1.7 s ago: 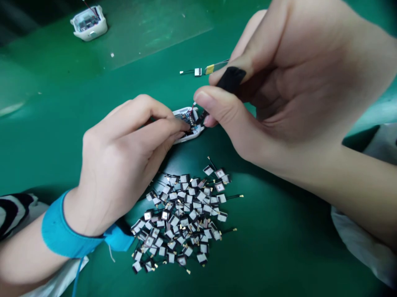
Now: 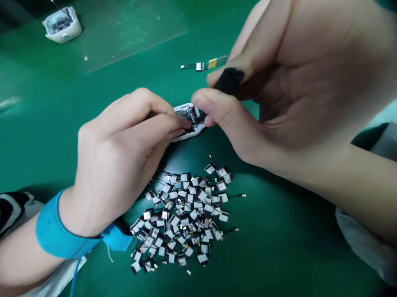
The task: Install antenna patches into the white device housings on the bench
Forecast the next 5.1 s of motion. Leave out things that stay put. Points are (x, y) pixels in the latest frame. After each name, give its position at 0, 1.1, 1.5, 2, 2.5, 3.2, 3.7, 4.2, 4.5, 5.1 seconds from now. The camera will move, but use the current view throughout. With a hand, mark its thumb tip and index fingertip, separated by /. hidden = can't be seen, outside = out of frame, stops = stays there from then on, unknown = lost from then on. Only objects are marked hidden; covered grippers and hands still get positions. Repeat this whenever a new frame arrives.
white device housing: (189, 120) (183, 121) (170, 113) (151, 109) (145, 115) (145, 115) (145, 115) (145, 115) (145, 115) (163, 115)
black plastic pry stick: (221, 91) (204, 109) (217, 83) (237, 44) hidden hidden hidden hidden hidden hidden
left hand: (179, 128)/(184, 128) (181, 127)/(181, 132) (175, 121)/(178, 126) (156, 124)/(162, 105) unknown
right hand: (197, 91)/(223, 96) (187, 99)/(210, 120) (201, 105)/(207, 132) (230, 61)/(217, 16) unknown

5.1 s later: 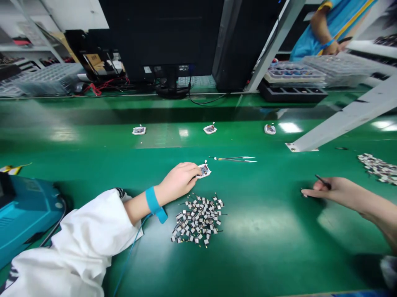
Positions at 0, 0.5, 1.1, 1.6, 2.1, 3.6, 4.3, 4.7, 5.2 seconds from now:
black plastic pry stick: (323, 181) (216, 167) (221, 176) (222, 175) (222, 175) (225, 165) (226, 174) (234, 170) (217, 171)
left hand: (198, 178)/(204, 177) (217, 201)/(223, 204) (203, 175)/(205, 175) (206, 174)/(207, 175) (205, 172)/(204, 176) (205, 174)/(204, 176) (204, 173)/(201, 179) stops
right hand: (308, 180)/(321, 194) (206, 178)/(204, 159) (207, 180)/(208, 169) (208, 179)/(209, 170) (209, 178)/(210, 169) (221, 167)/(224, 165) (232, 176)/(225, 173) (236, 177)/(227, 171) (214, 170)/(213, 169)

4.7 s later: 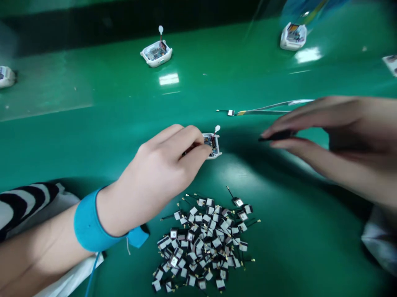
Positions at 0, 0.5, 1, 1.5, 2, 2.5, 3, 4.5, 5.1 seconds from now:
white device housing: (208, 146) (209, 145) (208, 145) (208, 145) (211, 146) (200, 155) (202, 162) (191, 160) (193, 162)
black plastic pry stick: (278, 136) (238, 144) (232, 150) (225, 156) hidden hidden hidden hidden hidden
left hand: (207, 154)/(202, 157) (209, 154)/(199, 161) (208, 153)/(205, 155) (206, 152)/(205, 156) (204, 155)/(208, 153) (185, 173)/(199, 101) (197, 175)/(201, 106) (203, 176)/(186, 120) (202, 178)/(191, 132)
right hand: (280, 151)/(259, 139) (231, 143)/(226, 141) unknown

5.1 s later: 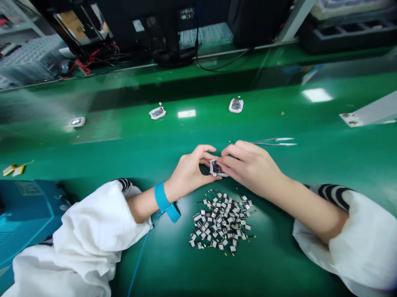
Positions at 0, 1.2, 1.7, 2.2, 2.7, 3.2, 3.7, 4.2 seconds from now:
white device housing: (219, 168) hidden (97, 128) stops
white device housing: (78, 122) (78, 122) (194, 151) (198, 153) (205, 155) (205, 155) (205, 155) (208, 158)
white device housing: (158, 113) (159, 126) (243, 165) stops
white device housing: (236, 106) (236, 106) (220, 106) (236, 117) (252, 128) stops
small square antenna patch with lead: hidden hidden hidden hidden hidden hidden (222, 190) (203, 157)
right hand: (220, 164)/(225, 165) (163, 131)/(161, 117) (215, 108)/(222, 103) (243, 114)/(243, 107) (233, 107)/(237, 106) (245, 165)/(239, 158) (232, 188)/(228, 189) (207, 166)/(208, 149)

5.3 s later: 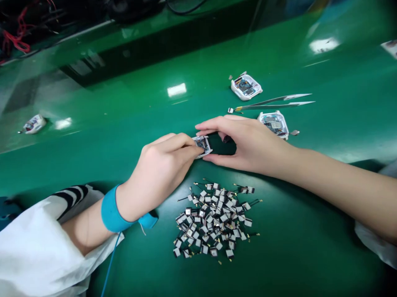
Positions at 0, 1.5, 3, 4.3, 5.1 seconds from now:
white device housing: (201, 146) (201, 146) (200, 146) (199, 145) (207, 153)
black plastic pry stick: (226, 139) (226, 139) (217, 141) (221, 129) hidden
left hand: (198, 154)/(202, 153) (199, 154)/(202, 153) (196, 152)/(196, 154) (198, 155)/(201, 153) (213, 168)/(208, 120)
right hand: (205, 157)/(195, 132) (205, 158)/(198, 132) (209, 145)/(218, 147) (212, 137)/(226, 140) (217, 142)/(214, 149)

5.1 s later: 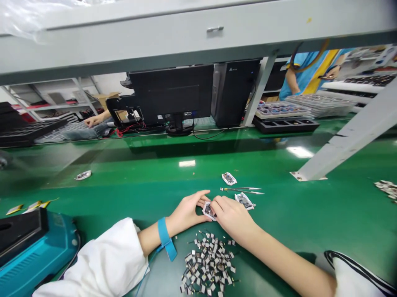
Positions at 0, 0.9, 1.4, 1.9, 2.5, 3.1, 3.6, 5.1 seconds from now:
white device housing: (210, 211) (207, 207) (206, 206) (206, 205) (206, 206) (205, 205) (180, 167) (178, 170)
white device housing: (229, 178) (229, 178) (229, 178) (229, 178) (229, 178) (229, 178) (229, 177) (214, 209)
left hand: (213, 222)/(212, 193) (212, 217)/(205, 192) (213, 217)/(206, 195) (214, 216)/(207, 195) (213, 218)/(206, 196) (213, 216)/(206, 194) (186, 175)/(185, 166) (197, 217)/(201, 216)
right hand: (216, 205)/(214, 210) (209, 199)/(208, 202) (208, 199)/(209, 200) (209, 199)/(211, 200) (209, 202)/(211, 202) (208, 199)/(207, 201) (225, 179)/(235, 182) (217, 220)/(214, 202)

